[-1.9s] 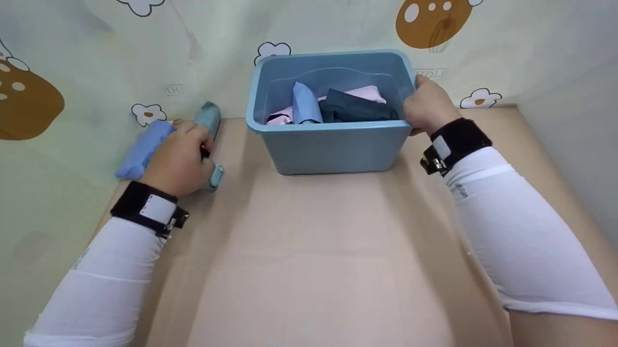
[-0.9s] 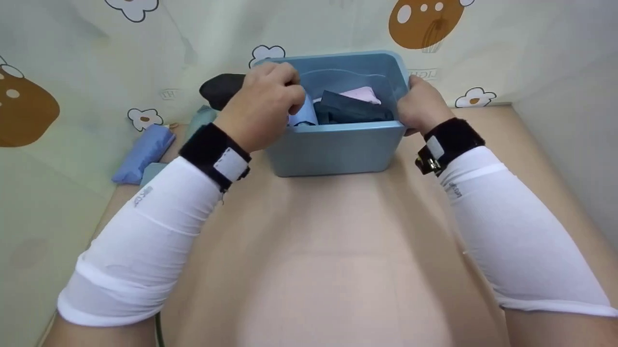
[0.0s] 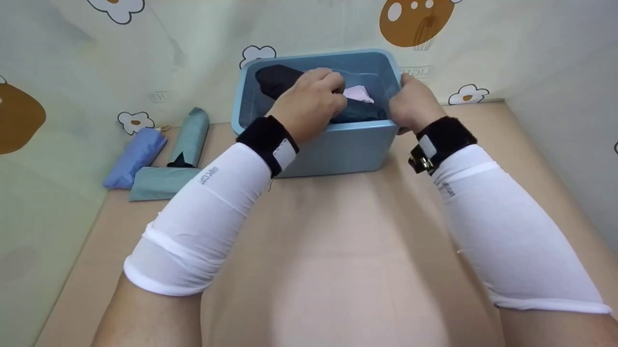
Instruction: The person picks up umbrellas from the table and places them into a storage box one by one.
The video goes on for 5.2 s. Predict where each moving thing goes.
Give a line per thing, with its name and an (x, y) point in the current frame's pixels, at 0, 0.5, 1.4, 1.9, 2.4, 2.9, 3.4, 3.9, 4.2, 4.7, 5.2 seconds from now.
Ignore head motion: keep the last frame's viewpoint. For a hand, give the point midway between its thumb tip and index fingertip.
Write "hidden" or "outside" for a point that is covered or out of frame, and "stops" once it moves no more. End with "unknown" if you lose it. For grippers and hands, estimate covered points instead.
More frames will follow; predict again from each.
black folded umbrella: (293, 85) (309, 96) (318, 96) stops
left hand: (331, 108) (333, 118) (328, 115) (329, 119) (328, 120) (328, 113) (320, 117) (297, 122) (282, 125) (261, 126) (256, 130)

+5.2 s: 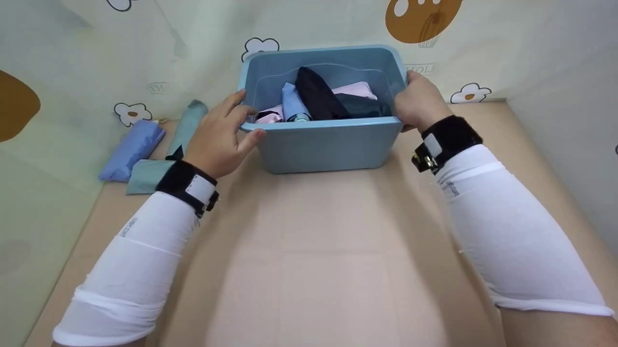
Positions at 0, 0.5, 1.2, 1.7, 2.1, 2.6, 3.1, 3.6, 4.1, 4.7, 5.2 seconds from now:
teal folded umbrella: (157, 175) (157, 175) (157, 175) (157, 175) (166, 177) (168, 178) (168, 179) (171, 179) (174, 177) (173, 173) (175, 150)
left hand: (259, 124) (256, 125) (244, 123) (202, 165) (194, 177) (190, 178) (189, 179) (190, 177) (198, 170) (198, 161) (194, 132)

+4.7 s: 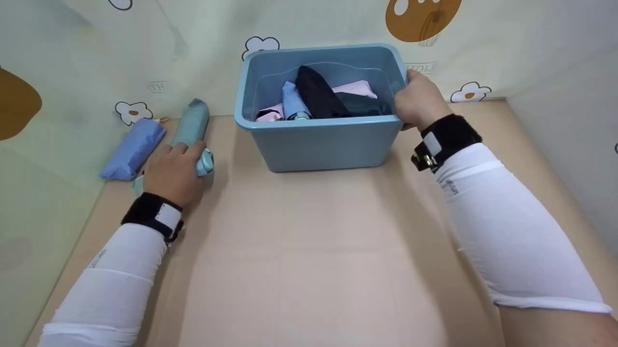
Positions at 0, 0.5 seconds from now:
teal folded umbrella: (175, 169) (177, 145)
left hand: (199, 159) (195, 130)

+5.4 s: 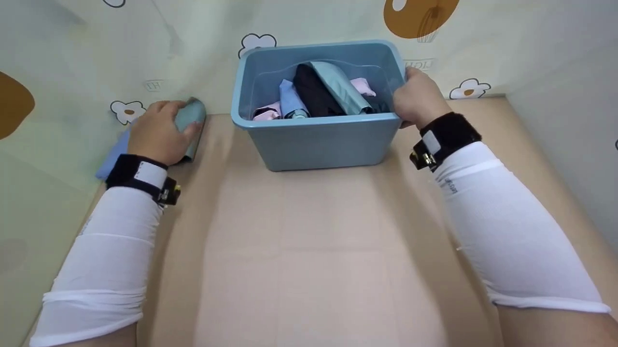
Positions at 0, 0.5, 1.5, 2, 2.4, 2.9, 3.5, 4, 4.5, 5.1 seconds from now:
periwinkle blue folded umbrella with cream handle: (119, 152) (119, 152) (130, 148) (131, 147) (132, 149) (138, 157) (143, 159) (141, 161) (135, 153) (143, 121)
left hand: (189, 113) (148, 138) (140, 157) (130, 156) (123, 164) (129, 171) (135, 177) (129, 179) (125, 169) (141, 138)

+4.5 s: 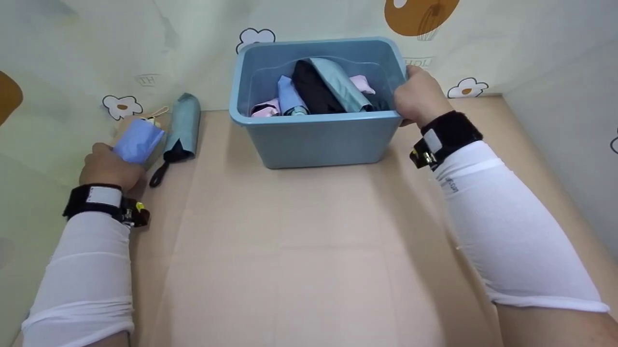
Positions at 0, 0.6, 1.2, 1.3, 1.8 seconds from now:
periwinkle blue folded umbrella with cream handle: (130, 149) (139, 116) (209, 97) (221, 98) (240, 93)
left hand: (118, 165) (136, 134) (197, 112) (204, 111) (220, 101)

